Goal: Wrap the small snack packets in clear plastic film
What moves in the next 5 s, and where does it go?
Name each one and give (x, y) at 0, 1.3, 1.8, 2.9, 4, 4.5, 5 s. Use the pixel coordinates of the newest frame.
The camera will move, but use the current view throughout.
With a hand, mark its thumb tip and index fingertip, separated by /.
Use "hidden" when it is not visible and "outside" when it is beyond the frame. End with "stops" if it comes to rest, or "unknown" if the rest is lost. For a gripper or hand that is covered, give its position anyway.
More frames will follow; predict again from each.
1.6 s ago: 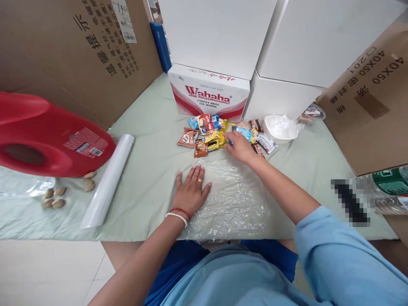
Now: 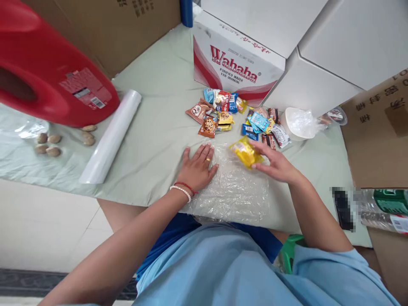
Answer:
yellow snack packet with barcode: (246, 153) (233, 173) (229, 170) (221, 177) stops
light blue snack packet: (259, 122) (259, 122) (259, 122) (260, 123) (233, 177) (234, 173) (232, 178)
right hand: (251, 165)/(247, 141) (235, 183)/(233, 165) (233, 181)/(228, 166) (270, 136)/(266, 131) (231, 191)/(233, 177) (226, 187)/(230, 178) (230, 192)/(232, 180)

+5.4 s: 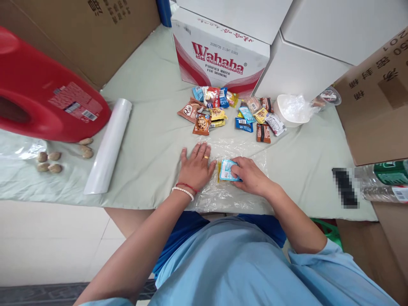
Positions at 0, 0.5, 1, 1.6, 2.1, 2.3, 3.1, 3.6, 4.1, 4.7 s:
clear plastic film sheet: (229, 178) (229, 178) (229, 178) (229, 178) (230, 173) (229, 172) (225, 162) (232, 164) (235, 169) (218, 171)
left hand: (214, 161)/(211, 146) (214, 160)/(211, 146) (213, 159)/(211, 146) (199, 177)/(208, 168) (192, 203)/(198, 202) (193, 186)/(195, 185) (186, 165)/(180, 163) (226, 172)/(231, 169) (227, 168)/(225, 166) (194, 151)/(194, 154)
right hand: (234, 181)/(234, 177) (230, 183)/(231, 176) (230, 184)/(232, 179) (248, 215)/(249, 203) (261, 198)/(258, 200) (261, 180)/(258, 183) (256, 162)/(254, 160) (231, 150)/(232, 140) (236, 163)/(228, 161) (236, 180)/(221, 176)

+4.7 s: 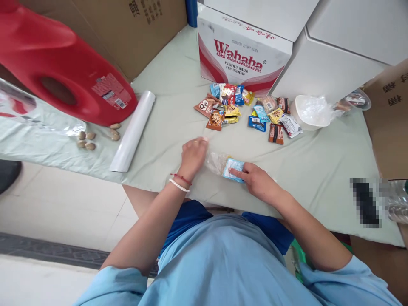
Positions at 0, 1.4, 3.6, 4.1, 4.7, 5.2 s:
clear plastic film sheet: (226, 167) (233, 169) (356, 90) stops
left hand: (206, 143)/(204, 147) (235, 188)/(242, 184) unknown
right hand: (242, 177)/(228, 171) (238, 166)/(238, 170) (346, 89)/(346, 90) (381, 91)/(363, 100) (321, 77)/(315, 81) (273, 161)/(273, 164)

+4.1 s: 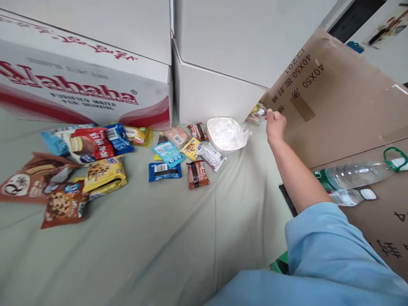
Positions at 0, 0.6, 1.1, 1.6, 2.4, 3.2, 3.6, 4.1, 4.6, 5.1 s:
clear plastic film sheet: hidden hidden outside outside outside (148, 288) (141, 292) outside outside (160, 293)
right hand: (272, 110)/(265, 118) (222, 104)/(218, 108) (175, 287)/(192, 258) (189, 293)/(202, 267) (182, 291)/(187, 274) (218, 245)/(221, 233) (172, 234)/(172, 222) (169, 263)/(162, 262) (221, 286)/(211, 301) (231, 297)/(221, 271)

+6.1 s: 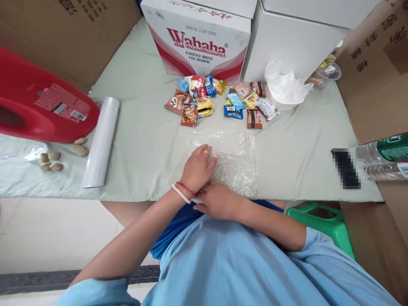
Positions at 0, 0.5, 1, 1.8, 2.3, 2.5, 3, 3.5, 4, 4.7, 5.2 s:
yellow snack packet with black stripe: (205, 103) (205, 103) (205, 103) (223, 157) (223, 152) (214, 158) (219, 160) (219, 160) (219, 160) hidden hidden
light blue snack packet: (235, 101) (235, 101) (235, 101) (235, 101) (235, 101) (235, 101) (235, 101) (236, 94) (222, 145) (218, 159) (220, 158)
left hand: (213, 157)/(213, 150) (208, 161)/(205, 144) (206, 161)/(199, 143) (205, 158)/(200, 142) (206, 159)/(199, 143) (204, 158)/(196, 142) (195, 166)/(193, 149) (196, 166)/(194, 148) (201, 168)/(193, 149) (198, 167)/(190, 148) (191, 206)/(195, 172)
right hand: (195, 203)/(194, 199) (242, 159)/(243, 146) (210, 115)/(204, 99) (224, 157)/(224, 143) (216, 162)/(216, 146) (211, 168)/(211, 148) (248, 151)/(244, 147) (234, 95)/(237, 97) (225, 150)/(217, 146) (221, 169)/(217, 152) (247, 184)/(238, 183)

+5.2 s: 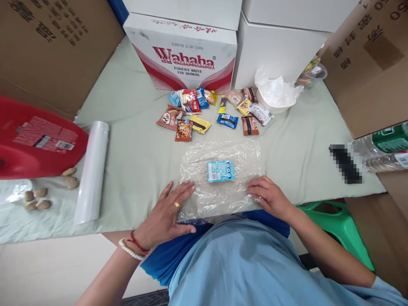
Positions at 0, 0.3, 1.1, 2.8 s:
clear plastic film sheet: (222, 178) (221, 170) (222, 163) (233, 171)
left hand: (196, 226)/(196, 189) (184, 199)/(190, 200) (215, 172)/(219, 166) (222, 167)/(225, 174)
right hand: (251, 195)/(242, 194) (250, 174)/(247, 174) (224, 145)/(223, 137) (221, 193)/(213, 186)

